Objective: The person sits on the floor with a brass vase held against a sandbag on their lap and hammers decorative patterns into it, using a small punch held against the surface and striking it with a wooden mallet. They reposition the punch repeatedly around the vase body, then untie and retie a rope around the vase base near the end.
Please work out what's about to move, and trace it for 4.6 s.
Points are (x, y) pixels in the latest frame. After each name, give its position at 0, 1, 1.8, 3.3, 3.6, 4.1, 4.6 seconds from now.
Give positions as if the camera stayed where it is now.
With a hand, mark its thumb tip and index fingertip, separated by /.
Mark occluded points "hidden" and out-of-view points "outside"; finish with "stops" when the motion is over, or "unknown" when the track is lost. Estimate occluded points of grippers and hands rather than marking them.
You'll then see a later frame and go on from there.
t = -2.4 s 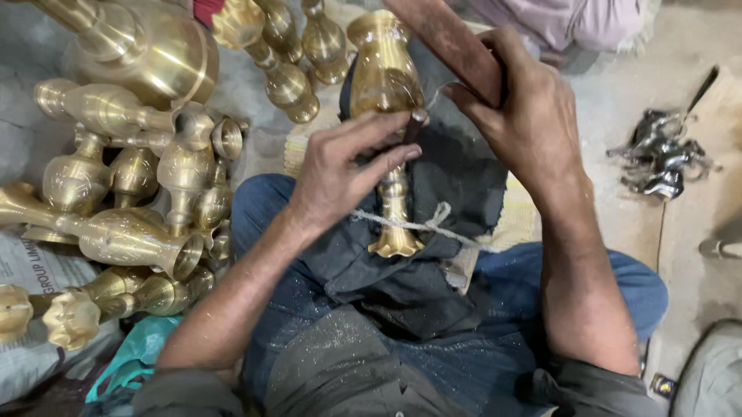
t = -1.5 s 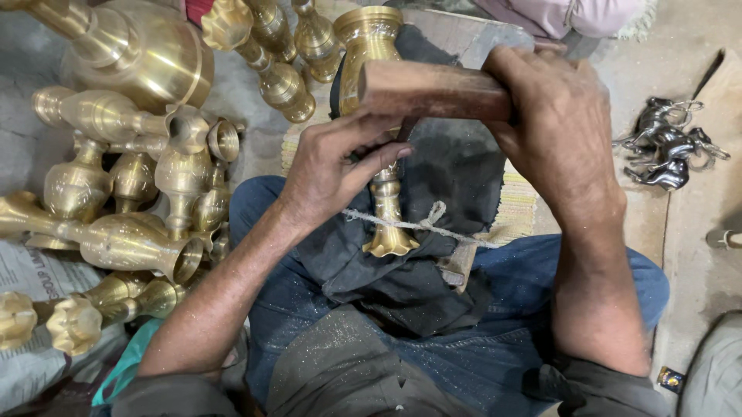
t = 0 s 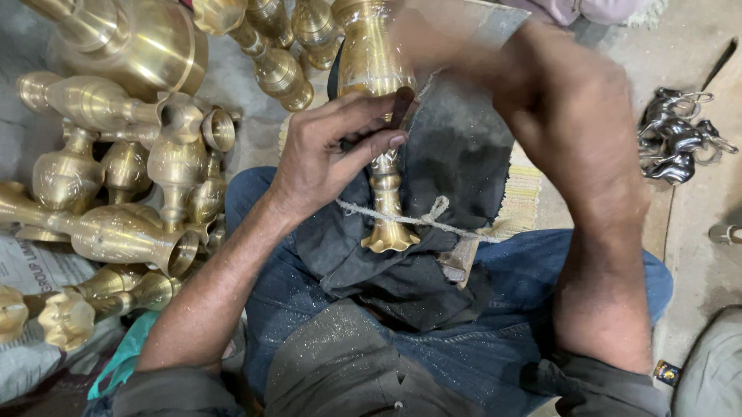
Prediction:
engraved brass vase: (378, 98) (378, 98) (378, 98) (378, 98) (378, 98) (378, 58) (373, 65)
wooden block mallet: (481, 60) (492, 18) (506, 5) (491, 12) outside outside outside
small metal punch: (400, 111) (386, 95) (398, 60) (380, 61) (385, 47) (284, 71) (327, 53)
left hand: (395, 147)/(394, 107) (388, 127)/(379, 89) (398, 97)/(392, 51) (384, 94)/(379, 44) (386, 91)/(379, 48) (304, 81)/(296, 56) (355, 81)/(337, 33)
right hand: (497, 91)/(522, 60) (498, 62)/(524, 9) (545, 6)/outside (509, 12)/outside (502, 12)/outside (373, 42)/outside (401, 58)/outside

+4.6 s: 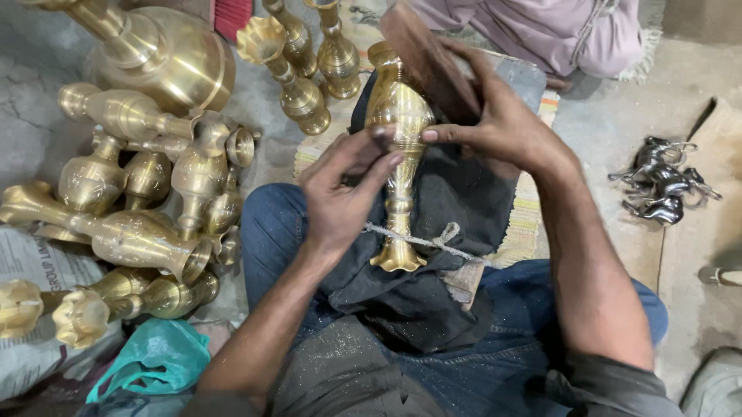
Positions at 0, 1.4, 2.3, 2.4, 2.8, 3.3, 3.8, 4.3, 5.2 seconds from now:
engraved brass vase: (400, 137) (497, 115) stops
wooden block mallet: (438, 72) (544, 119) (548, 118) (554, 100) (553, 98) (556, 72) (551, 97) (577, 97) (551, 96)
small metal punch: (376, 141) hidden hidden (445, 144) (451, 139) (455, 132) (456, 135) hidden hidden
left hand: (393, 160)/(385, 130) (446, 169)/(438, 148) (452, 164)/(450, 139) (451, 164)/(448, 135) (455, 160)/(451, 131) (458, 154)/(454, 130) (460, 150)/(456, 123) (460, 146)/(457, 121) (469, 150)/(464, 124)
right hand: (426, 143)/(444, 41) (566, 112)/(596, 103) (575, 110)/(591, 93) (562, 112)/(586, 80) (568, 108)/(591, 80) (579, 99)/(594, 86) (585, 96)/(604, 78) (596, 84)/(621, 53) (590, 96)/(606, 76)

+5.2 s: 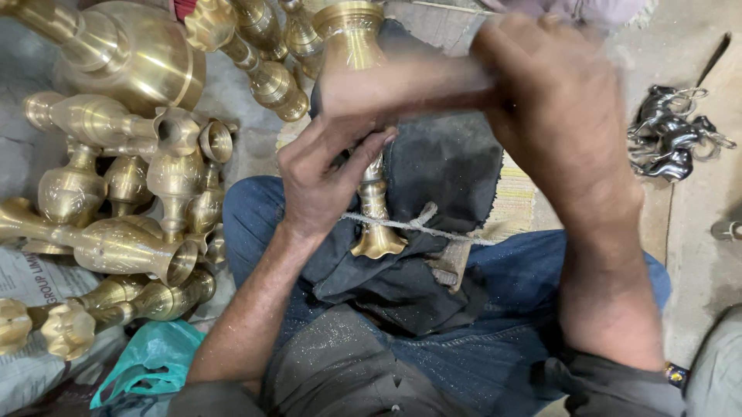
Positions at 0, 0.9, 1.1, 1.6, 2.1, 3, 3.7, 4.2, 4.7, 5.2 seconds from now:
wooden block mallet: (452, 83) (449, 80) (446, 80) (437, 64) (457, 39) (531, 27) (449, 53) (452, 70) (453, 39) (460, 23)
small metal punch: hidden (369, 120) (368, 119) (371, 108) (370, 106) (375, 107) (368, 105) (371, 100) (375, 95) (377, 92)
left hand: (386, 141)/(377, 116) (376, 138)/(368, 108) (377, 138)/(368, 108) (373, 139)/(367, 106) (371, 136)/(364, 102) (374, 134)/(372, 97) (375, 134)/(367, 103) (373, 133)/(367, 103) (370, 124)/(367, 89) (373, 126)/(372, 83)
right hand: (493, 80)/(499, 60) (483, 74)/(487, 56) (472, 66)/(480, 45) (458, 79)/(478, 46) (465, 82)/(478, 57) (483, 52)/(506, 3) (483, 59)/(492, 42) (484, 59)/(486, 36) (489, 41)/(497, 20) (464, 40)/outside

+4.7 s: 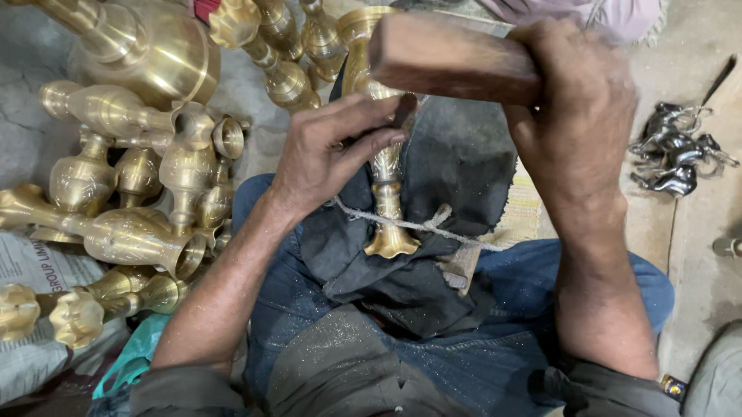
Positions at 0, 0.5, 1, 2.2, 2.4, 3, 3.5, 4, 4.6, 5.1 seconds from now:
engraved brass vase: (379, 110) (379, 110) (379, 110) (379, 110) (379, 110) (379, 110) (379, 110) (379, 110) (365, 118) (417, 124)
wooden block mallet: (481, 67) (491, 55) (522, 49) (468, 91) (469, 93) (521, 43) (470, 85) (466, 98) outside (494, 22)
small metal punch: (402, 114) (406, 111) (407, 112) hidden hidden (410, 118) (387, 126) (408, 175) (433, 234) (412, 221)
left hand: (396, 139)/(396, 107) (399, 142)/(402, 103) (398, 143)/(401, 104) (390, 148)/(399, 118) (385, 148)/(392, 121) (397, 147)/(403, 117) (381, 151)/(382, 120) (382, 144)/(380, 120) (437, 249)/(440, 221) (405, 245)/(415, 221)
right hand: (514, 71)/(524, 54) (492, 70)/(517, 31) (507, 88)/(518, 63) (484, 87)/(510, 49) (497, 87)/(514, 61) (501, 84)/(515, 67) (514, 93)/(527, 72) (495, 97)/(508, 64) (398, 62)/(426, 4) (482, 83)/(523, 36)

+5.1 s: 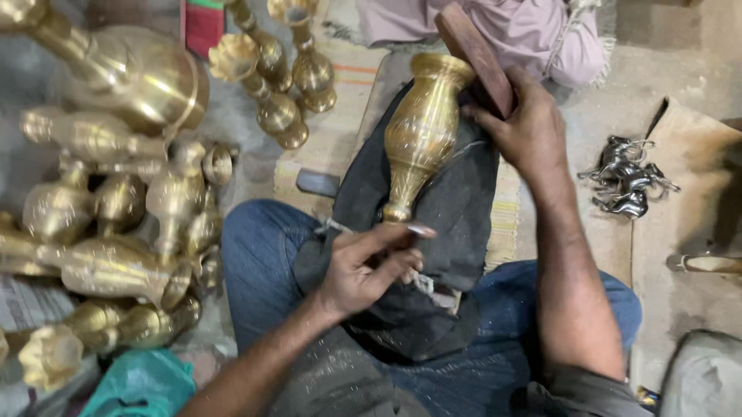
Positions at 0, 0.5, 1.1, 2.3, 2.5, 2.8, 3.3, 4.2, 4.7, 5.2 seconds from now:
engraved brass vase: (417, 145) (410, 156) (411, 151) (411, 151) (411, 151) (411, 151) (411, 151) (411, 151) (411, 151) (401, 150)
wooden block mallet: (478, 60) (452, 89) (505, 112) (512, 147) (516, 147) (544, 124) (527, 163) (532, 158) (525, 151) (470, 79)
small metal punch: (415, 233) (372, 168) (431, 162) hidden hidden (437, 160) hidden hidden (446, 178) (437, 180)
left hand: (409, 255)/(417, 233) (384, 183)/(378, 161) (430, 183)/(431, 156) (436, 183)/(437, 160) (435, 182)/(432, 160) (438, 177)/(435, 151) (435, 186)/(435, 164) (436, 185)/(435, 152) (439, 195)/(440, 169) (432, 201)/(436, 170)
right hand: (469, 111)/(502, 73) (425, 165)/(458, 63) (531, 120)/(543, 85) (547, 136)/(557, 128) (556, 147)/(559, 137) (558, 150)/(573, 142) (547, 149)/(567, 148) (551, 147)/(564, 141) (538, 154)/(559, 144) (440, 97)/(454, 86)

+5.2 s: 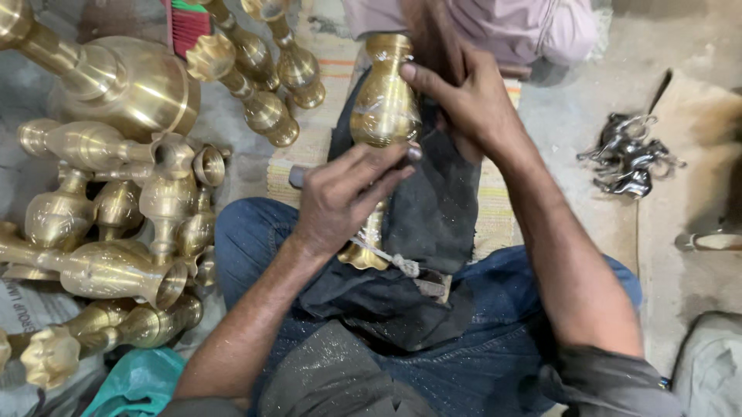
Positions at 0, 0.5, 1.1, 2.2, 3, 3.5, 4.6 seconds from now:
engraved brass vase: (380, 133) (371, 133) (354, 129) (354, 129) (354, 129) (365, 131) (365, 132)
wooden block mallet: (441, 52) (381, 15) (391, 63) (404, 69) (415, 85) (419, 58) (577, 100)
small metal punch: (408, 156) (324, 140) (333, 137) (345, 134) (311, 123) (290, 116) (414, 134)
left hand: (405, 178)/(405, 145) (338, 160)/(329, 128) (345, 153)/(328, 134) (359, 158)/(339, 126) (356, 161)/(344, 144) (305, 128)/(297, 101) (404, 162)/(415, 124)
right hand: (410, 73)/(427, 62) (366, 61)/(393, 15) (392, 65)/(379, 23) (421, 83)/(414, 26) (423, 80)/(416, 50) (387, 122)/(418, 30) (522, 157)/(539, 136)

